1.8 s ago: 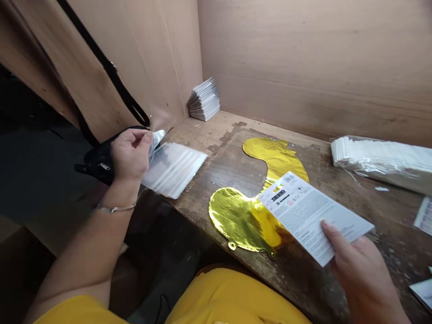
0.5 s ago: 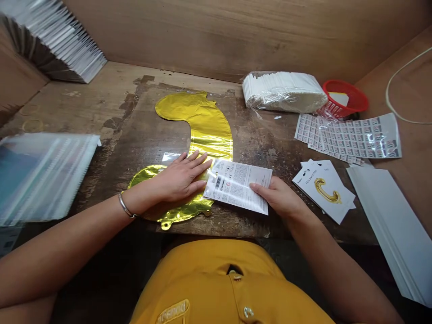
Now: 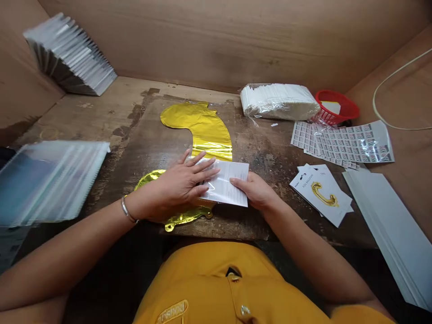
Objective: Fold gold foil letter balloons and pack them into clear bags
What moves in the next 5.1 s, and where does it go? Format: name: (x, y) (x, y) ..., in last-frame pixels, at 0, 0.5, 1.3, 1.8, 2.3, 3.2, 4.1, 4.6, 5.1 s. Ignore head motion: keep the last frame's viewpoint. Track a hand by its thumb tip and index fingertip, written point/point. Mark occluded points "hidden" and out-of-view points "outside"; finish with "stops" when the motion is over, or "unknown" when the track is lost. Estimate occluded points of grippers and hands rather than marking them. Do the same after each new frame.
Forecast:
white printed packaging card: (225, 183) (219, 177) (209, 177) (204, 163) (207, 168) (204, 161) (205, 165) (205, 167) (202, 165)
clear plastic bag: (196, 176) (197, 150) (209, 179) (205, 167) (209, 172) (206, 166) (206, 168) (206, 170) (203, 167)
thin white straw: hidden hidden hidden hidden hidden (246, 184) (228, 178) hidden hidden
left hand: (207, 185)/(217, 169) (206, 166)/(201, 162) (213, 184)/(211, 172) (211, 192)/(204, 198) (214, 192)/(211, 163) (217, 174)/(211, 170) unknown
right hand: (226, 179)/(223, 176) (242, 194)/(237, 190) (235, 193)/(238, 202) (219, 170)/(228, 176) (268, 116)/(266, 115) (266, 202)/(265, 203) (231, 182)/(230, 182) (228, 190)/(220, 184) (212, 193)/(208, 195)

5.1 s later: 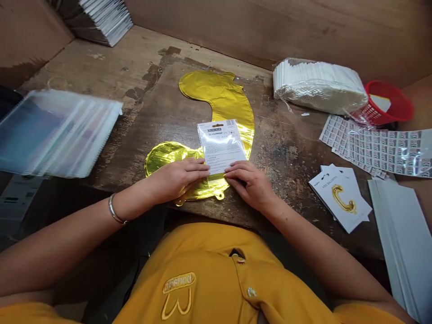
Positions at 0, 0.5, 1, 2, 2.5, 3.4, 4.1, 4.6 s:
white printed packaging card: (221, 146) (218, 146) (214, 147) (226, 150) (225, 152) (231, 135) outside outside
clear plastic bag: (222, 148) (219, 149) (215, 149) (226, 152) (225, 153) (231, 136) outside outside
left hand: (201, 179)/(211, 174) (201, 182)/(211, 176) (201, 180)/(211, 176) (219, 181)/(221, 174) (219, 174)/(217, 177) (213, 135)/(202, 109) outside (135, 21)/(133, 23)
right hand: (228, 177)/(223, 179) (215, 189)/(207, 190) (213, 183)/(210, 184) unknown

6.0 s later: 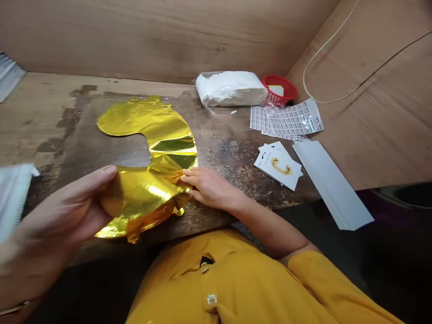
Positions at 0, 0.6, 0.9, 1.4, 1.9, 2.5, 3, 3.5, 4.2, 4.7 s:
gold foil letter balloon: (165, 167) (109, 192) (157, 199) (176, 199) (135, 159) (126, 156) (124, 162) (112, 153) (136, 159) (122, 159)
right hand: (185, 193)/(181, 180) (197, 168)/(179, 163) (209, 225)/(192, 222) (211, 237)/(198, 241) (153, 136)/(162, 138) (139, 133)/(143, 136) (144, 143)/(138, 128) (156, 193)/(153, 162) (196, 203)/(188, 173) (177, 190)/(165, 171)

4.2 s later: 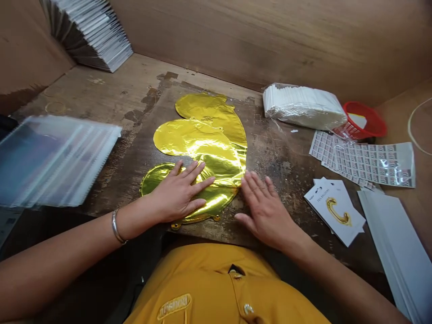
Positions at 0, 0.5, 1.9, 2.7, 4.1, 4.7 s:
gold foil letter balloon: (209, 153) (205, 148) (235, 138) (215, 169) (209, 155) (211, 156)
left hand: (205, 201)/(214, 179) (206, 206)/(216, 182) (226, 185)/(226, 191) (205, 200)/(208, 173) (197, 148)/(192, 128) (206, 185)/(212, 167)
right hand: (233, 211)/(236, 179) (223, 192)/(216, 169) (284, 199)/(330, 163) (243, 179)/(242, 187) (214, 180)/(212, 159) (219, 182)/(217, 157)

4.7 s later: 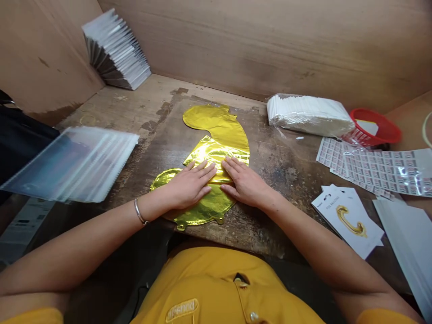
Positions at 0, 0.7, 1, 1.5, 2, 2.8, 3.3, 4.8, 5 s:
gold foil letter balloon: (216, 160) (221, 186) (222, 177) (220, 174) (216, 173) (230, 203) (232, 193) outside outside
white printed packaging card: (349, 222) (349, 222) (349, 222) (349, 222) (349, 222) (349, 222) (349, 222) (353, 219) (359, 213)
left hand: (211, 187)/(217, 170) (208, 200)/(208, 199) (201, 186)/(200, 184) (203, 182)/(213, 177) (201, 191)/(210, 185) (214, 212)/(230, 209) (221, 197)/(218, 199) (332, 233)/(347, 208) (344, 221)/(330, 212)
right hand: (223, 185)/(222, 161) (241, 211)/(230, 199) (236, 186)/(237, 197) (234, 180)/(238, 182) (227, 185)/(223, 176) (248, 215)/(233, 207) (245, 199)/(247, 208) outside outside

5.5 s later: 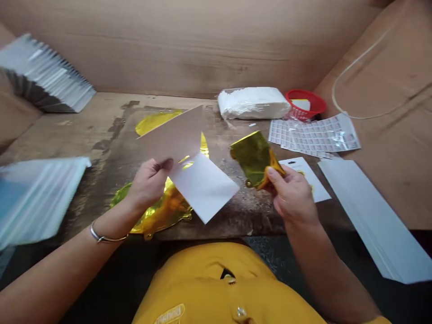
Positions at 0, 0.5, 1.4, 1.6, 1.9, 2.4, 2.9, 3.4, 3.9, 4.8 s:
gold foil letter balloon: (255, 159) (192, 194) hidden hidden hidden hidden hidden hidden hidden hidden
white printed packaging card: (189, 162) (181, 176) (184, 188) (175, 186) (152, 192) (165, 161) (176, 173) (248, 160) (220, 173) (210, 172)
clear plastic bag: hidden hidden hidden hidden hidden outside outside (165, 189) (170, 184) (167, 158)
left hand: (177, 157)/(182, 159) (166, 184)/(176, 173) (181, 179)/(184, 172) (167, 178)/(167, 170) (155, 193)/(163, 183) (74, 191)/(83, 187) outside (182, 200)/(184, 203) (190, 187)/(190, 168) unknown
right hand: (266, 167)/(264, 168) (195, 185)/(192, 186) (205, 186)/(214, 163) (200, 189)/(191, 179) (184, 205)/(165, 189) (183, 166)/(191, 162) (193, 173)/(198, 174) (259, 161)/(260, 155) (233, 175)/(233, 174) (222, 174)/(218, 172)

